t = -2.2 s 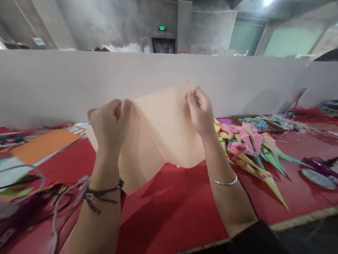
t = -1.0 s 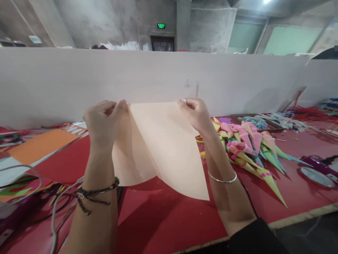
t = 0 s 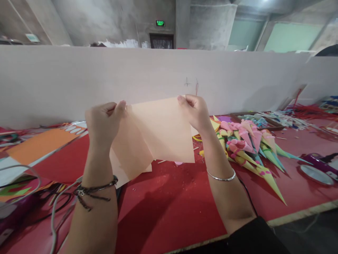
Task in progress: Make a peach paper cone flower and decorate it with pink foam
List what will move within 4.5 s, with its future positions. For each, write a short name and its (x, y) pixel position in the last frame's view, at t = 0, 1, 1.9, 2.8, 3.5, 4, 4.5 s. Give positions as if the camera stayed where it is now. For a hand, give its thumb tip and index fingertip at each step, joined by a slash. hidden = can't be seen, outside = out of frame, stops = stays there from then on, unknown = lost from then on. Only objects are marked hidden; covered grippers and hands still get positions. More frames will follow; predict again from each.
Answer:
peach paper sheet: (166, 133) (172, 142) (183, 152) (182, 157) (181, 144) (182, 158) (182, 148)
peach paper half sheet: hidden hidden hidden (146, 164) (145, 151) (131, 181) (130, 177)
left hand: (122, 105)/(118, 121) (127, 106)/(117, 121) (156, 120)/(138, 128) (152, 118)/(147, 126) (156, 117)/(157, 114) (149, 123)/(133, 131) (142, 122)/(128, 131)
right hand: (180, 96)/(191, 108) (180, 106)/(180, 110) (159, 116)/(173, 122) (159, 117)/(175, 121) (161, 105)/(175, 116) (165, 108)/(176, 119) (170, 105)/(181, 116)

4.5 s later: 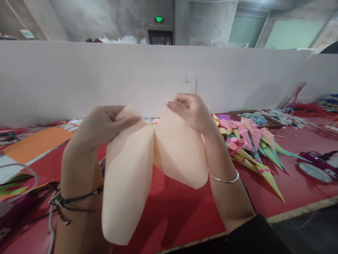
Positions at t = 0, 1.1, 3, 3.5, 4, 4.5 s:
peach paper sheet: (181, 147) (184, 141) (152, 145) (161, 159) (169, 165) (181, 185)
peach paper half sheet: (128, 176) (127, 164) hidden (148, 153) stops
left hand: (140, 119)/(125, 130) (127, 115)/(119, 123) (134, 164)/(148, 158) (144, 170)/(150, 167) (170, 172)/(174, 187) (177, 180)/(179, 193)
right hand: (168, 102)/(180, 114) (178, 95)/(190, 108) (190, 81)/(198, 101) (184, 160)/(199, 166) (170, 204)/(172, 202) (185, 176)/(179, 178)

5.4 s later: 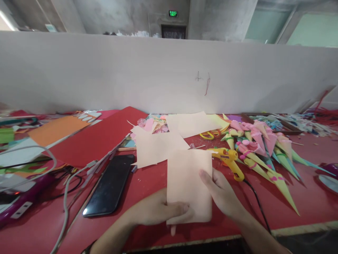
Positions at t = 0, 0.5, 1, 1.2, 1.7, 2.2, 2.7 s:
peach paper sheet: (189, 186) (190, 186) (190, 186) (190, 186) (190, 188) (192, 192) (185, 187)
left hand: (191, 206)/(183, 220) (192, 203)/(187, 215) (193, 201)/(189, 214) (192, 199)/(191, 209) (191, 198)/(192, 195) (193, 199)/(189, 215) (186, 192)/(188, 190)
right hand: (198, 170)/(188, 171) (197, 172)/(193, 181) (198, 172)/(196, 185) (197, 173)/(194, 186) (204, 165)/(203, 183) (210, 161)/(209, 176) (199, 169)/(203, 186)

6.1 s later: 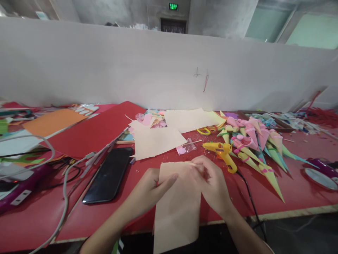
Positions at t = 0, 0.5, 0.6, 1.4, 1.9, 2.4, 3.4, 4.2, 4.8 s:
peach paper sheet: (178, 206) (183, 209) (184, 210) (183, 209) (181, 206) (183, 200) (184, 203) (183, 169) (186, 206)
right hand: (192, 168)/(192, 173) (194, 168)/(196, 174) (193, 168)/(197, 174) (196, 169)/(199, 174) (194, 165)/(195, 171) (196, 162)/(200, 172) (196, 166)/(198, 175) (206, 170)/(201, 175) (213, 204)/(215, 207)

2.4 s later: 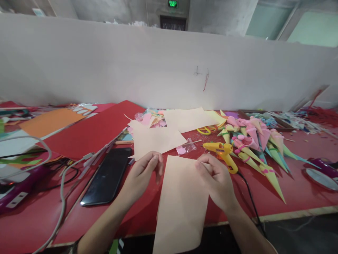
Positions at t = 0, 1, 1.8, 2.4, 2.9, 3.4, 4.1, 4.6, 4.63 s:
peach paper sheet: (183, 202) (184, 206) (183, 171) (186, 207) (176, 186) (175, 180) stops
left hand: (160, 156)/(163, 166) (169, 163)/(168, 173) (158, 138)/(161, 140) outside/(174, 211) (164, 205)/(168, 213) (156, 189)/(156, 195) (154, 189)/(153, 197) (152, 186)/(150, 173) (153, 186)/(151, 173)
right hand: (196, 163)/(200, 174) (196, 167)/(198, 177) (207, 173)/(202, 178) (213, 206)/(215, 209) (203, 189)/(203, 198) (193, 172)/(201, 181) (192, 171)/(196, 173) (194, 171)/(196, 168) (194, 171)/(196, 169)

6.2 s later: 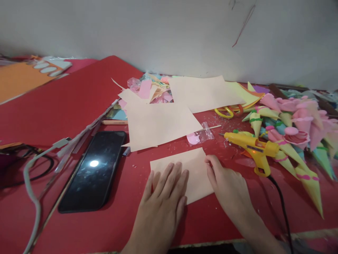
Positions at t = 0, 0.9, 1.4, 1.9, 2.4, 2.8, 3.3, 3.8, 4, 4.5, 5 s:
peach paper sheet: (182, 176) (186, 177) (186, 179) (186, 179) (189, 179) (190, 168) (216, 218) (207, 195) (204, 212) (225, 209) (216, 200)
left hand: (181, 193)/(188, 173) (161, 208)/(169, 178) (160, 209)/(168, 177) (158, 208)/(167, 176) (166, 208)/(175, 175) (192, 196)/(195, 184) (188, 182)/(179, 191) (173, 179)/(170, 170) (198, 191)/(182, 186) (151, 161)/(151, 166) (182, 179)/(167, 181)
right hand: (208, 166)/(208, 163) (186, 217)/(172, 206) (195, 225)/(184, 208) (232, 210)/(223, 190) (214, 195)/(204, 180) (212, 183)/(208, 184) (243, 186)/(239, 193) (248, 178)/(233, 177) (229, 183)/(217, 182) (255, 185)/(241, 190) (242, 175)/(232, 181)

